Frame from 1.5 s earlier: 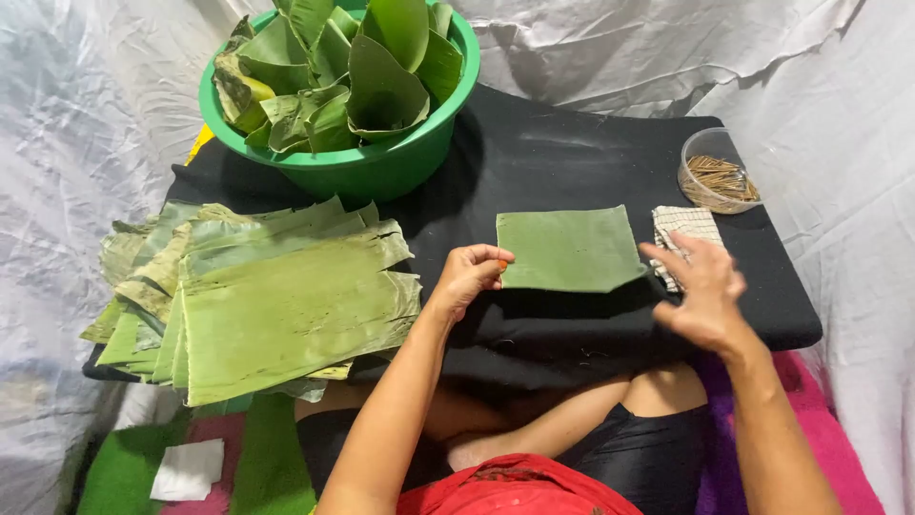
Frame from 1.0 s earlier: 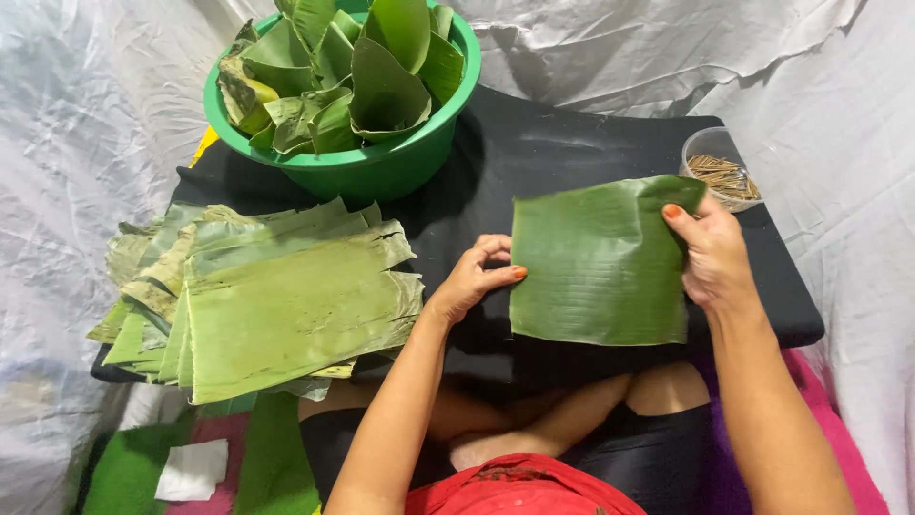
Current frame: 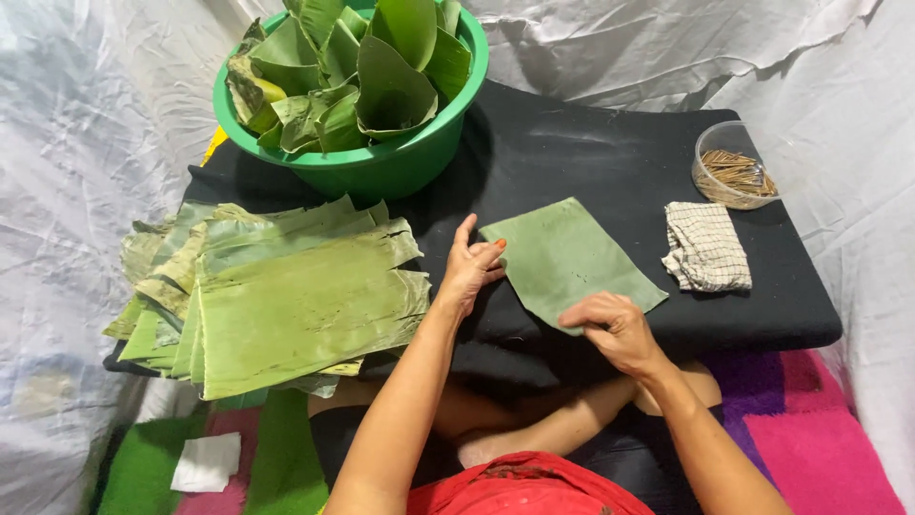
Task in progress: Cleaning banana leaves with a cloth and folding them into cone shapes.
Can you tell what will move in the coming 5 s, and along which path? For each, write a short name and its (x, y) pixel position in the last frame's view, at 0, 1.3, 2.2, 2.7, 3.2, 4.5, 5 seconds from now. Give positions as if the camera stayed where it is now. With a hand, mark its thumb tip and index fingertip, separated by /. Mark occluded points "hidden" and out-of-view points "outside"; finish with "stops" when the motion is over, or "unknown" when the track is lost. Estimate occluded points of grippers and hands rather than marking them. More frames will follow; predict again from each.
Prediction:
dark green square banana leaf: (569, 265) (577, 260) (572, 287) (575, 285) (573, 281) (603, 280) (606, 288)
left hand: (503, 243)/(469, 221) (503, 235)/(477, 200) (509, 266)/(535, 244) (512, 266)/(533, 248) (522, 253)/(523, 238) (526, 259)/(534, 245) (536, 263)/(538, 248)
right hand: (581, 327)/(561, 322) (649, 270)/(641, 236) (643, 222)/(622, 247) (590, 260)/(590, 250) (615, 264)/(604, 265) (620, 270)/(609, 255) (622, 286)/(618, 242)

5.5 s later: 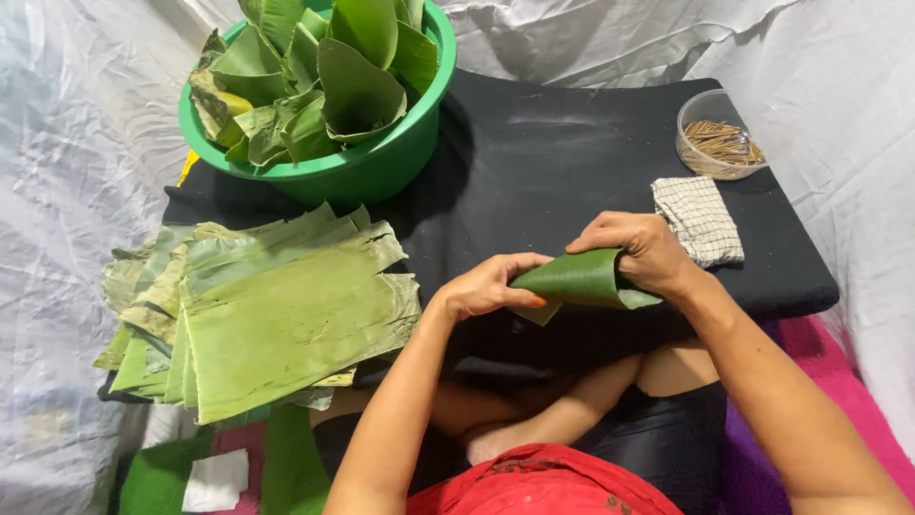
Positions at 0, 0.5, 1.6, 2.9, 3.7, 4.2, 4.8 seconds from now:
dark green square banana leaf: (583, 279) (559, 219) (560, 248) (555, 237) (552, 195) (591, 173) (623, 131)
left hand: (545, 305)/(563, 269) (533, 265)/(529, 232) (539, 244)/(516, 206) (537, 237)/(534, 228) (590, 229)/(543, 205) (628, 207)/(536, 141) (651, 148)/(582, 148)
right hand: (584, 263)/(575, 250) (623, 199)/(633, 163) (576, 262)/(579, 224) (580, 270)/(588, 237) (597, 249)/(606, 227) (635, 233)/(647, 216) (720, 161)/(720, 146)

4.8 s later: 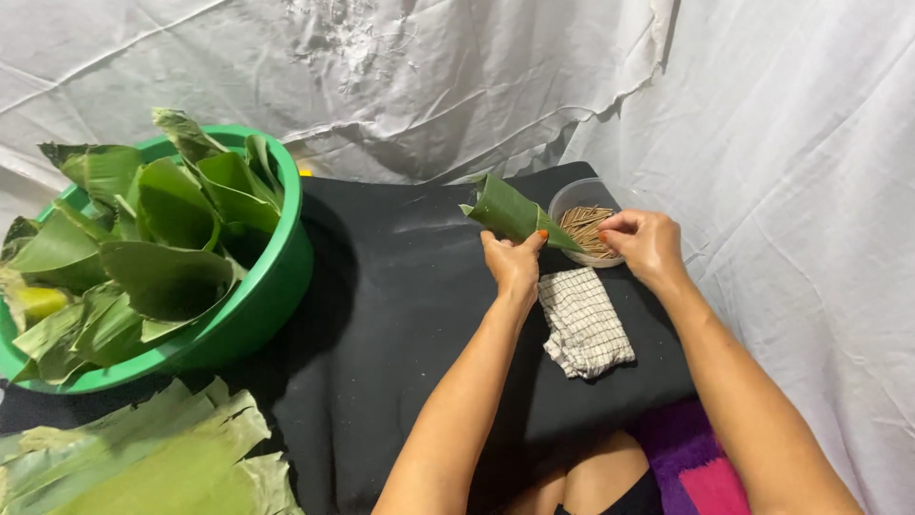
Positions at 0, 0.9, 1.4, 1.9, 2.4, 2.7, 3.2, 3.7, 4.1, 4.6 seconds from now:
dark green square banana leaf: (515, 215) (508, 223) (506, 223) (506, 222) (502, 220) (506, 221) (501, 231) (488, 260) (481, 284) (471, 296)
wooden toothpick: hidden hidden hidden hidden (589, 214) (562, 248) (548, 257) (543, 278) (530, 293) (518, 300)
left hand: (542, 231)/(481, 232) (536, 238)/(483, 240) (533, 238)/(481, 241) (534, 240)/(496, 237) (531, 237)/(496, 235) (536, 236)/(502, 235) (546, 253)/(514, 236) (542, 271)/(517, 261) (525, 279)/(516, 279) (509, 282)/(504, 282)
right hand: (604, 239)/(600, 225) (604, 238)/(609, 239) (613, 231)/(614, 230) (583, 254)/(580, 253) (596, 212)/(592, 209) (570, 244)/(562, 237) (553, 267)/(551, 262) (545, 286)/(547, 282) (536, 288)/(538, 288) (522, 298)/(524, 295)

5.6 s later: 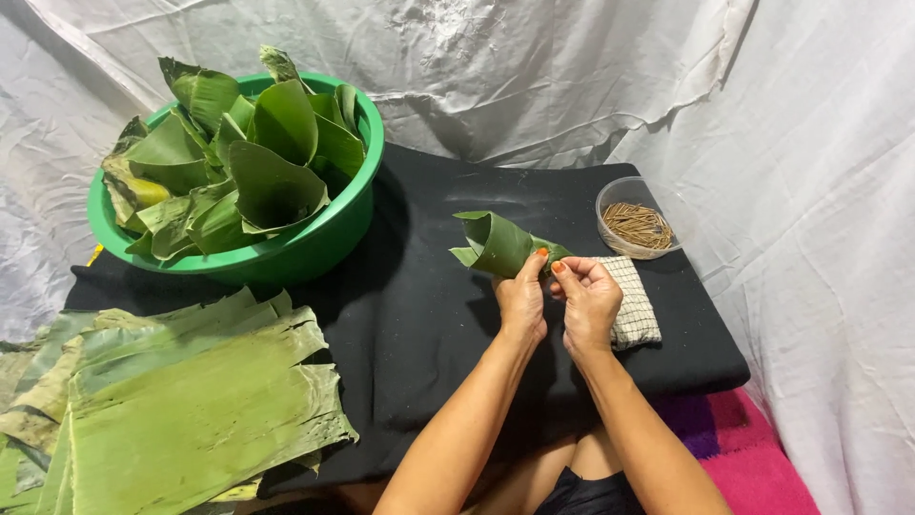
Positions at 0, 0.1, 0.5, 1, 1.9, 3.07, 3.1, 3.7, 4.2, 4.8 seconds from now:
dark green square banana leaf: (506, 245) (503, 243) (496, 247) (480, 251) (479, 265) (449, 294) (449, 292) (470, 309) (496, 333) (472, 319)
left hand: (541, 251)/(528, 248) (540, 248)/(527, 246) (510, 243)/(516, 233) (509, 249)/(509, 239) (463, 255)/(446, 237) (457, 290)/(377, 229) (457, 290)/(368, 230) (471, 322)/(441, 241) (478, 376)/(475, 290) (436, 343)/(439, 302)
right hand: (555, 262)/(563, 261) (555, 262)/(567, 261) (549, 284)/(549, 266) (533, 302)/(541, 277) (538, 300)/(541, 279) (501, 330)/(495, 307) (499, 329)/(493, 307) (519, 295)/(502, 280) (519, 300)/(526, 289) (576, 273)/(527, 257)

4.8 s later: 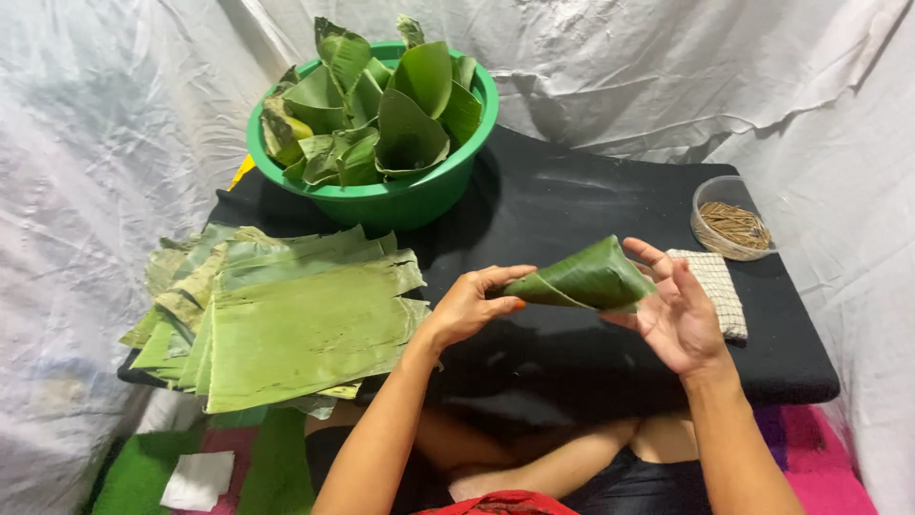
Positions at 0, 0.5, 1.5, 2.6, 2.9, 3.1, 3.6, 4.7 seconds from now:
dark green square banana leaf: (579, 280) (531, 239) (547, 90) (459, 117) (423, 145) (434, 143) stops
dark green banana leaf cone: (410, 136) (410, 136) (427, 156) (402, 154) (379, 152) stops
left hand: (526, 309)/(533, 272) (447, 244)/(451, 225) (450, 121)/(429, 70) (426, 146)/(425, 157) (393, 174)/(397, 164) (380, 189)/(389, 157) (328, 204)/(334, 189) (273, 357)/(213, 330)
right hand: (681, 256)/(626, 240) (578, 247)/(578, 244) (580, 94)/(591, 92) (489, 123)/(490, 119) (450, 162)/(445, 151) (452, 168)/(454, 148) (440, 214)/(442, 192) (367, 387)/(356, 371)

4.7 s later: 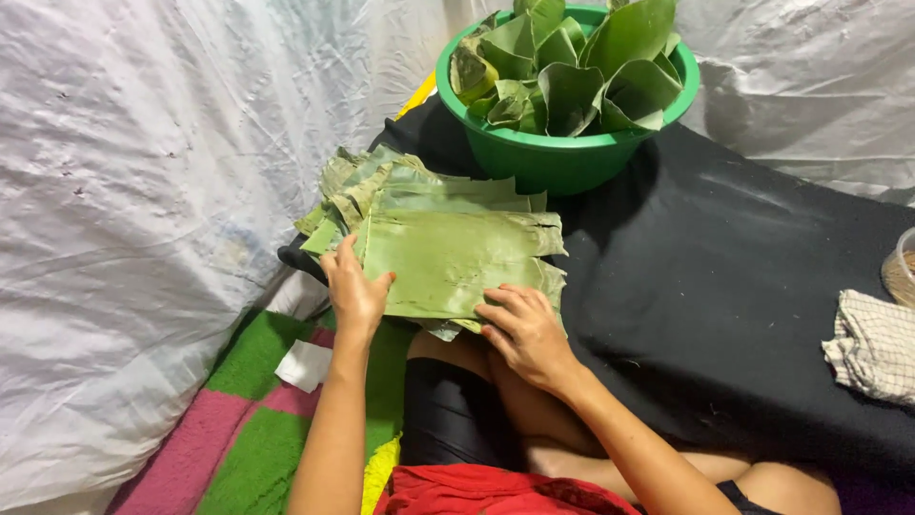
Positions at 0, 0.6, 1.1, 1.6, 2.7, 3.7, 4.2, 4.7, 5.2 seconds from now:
yellow-green frayed banana leaf: (457, 263) (468, 267) (591, 270) (757, 310) (745, 310) (747, 309) (766, 310) (776, 315) (774, 310)
white checkered cloth: (875, 348) (875, 348) (875, 348) (875, 348) (668, 297) (696, 261) (666, 301) (776, 317) (804, 346)
left hand: (395, 278)/(354, 238) (361, 277)/(360, 261) (457, 259)/(462, 247) (609, 268)/(616, 252) (611, 285)/(628, 269) (612, 291)/(619, 269) (617, 285)/(625, 259) stops
right hand: (480, 326)/(474, 308) (567, 308)/(578, 280) (684, 342)/(694, 322) (871, 378)/(878, 369) (648, 337)/(651, 305) (696, 296)/(681, 273) (673, 339)/(651, 317) (785, 362)/(759, 332) (812, 395)/(790, 364)

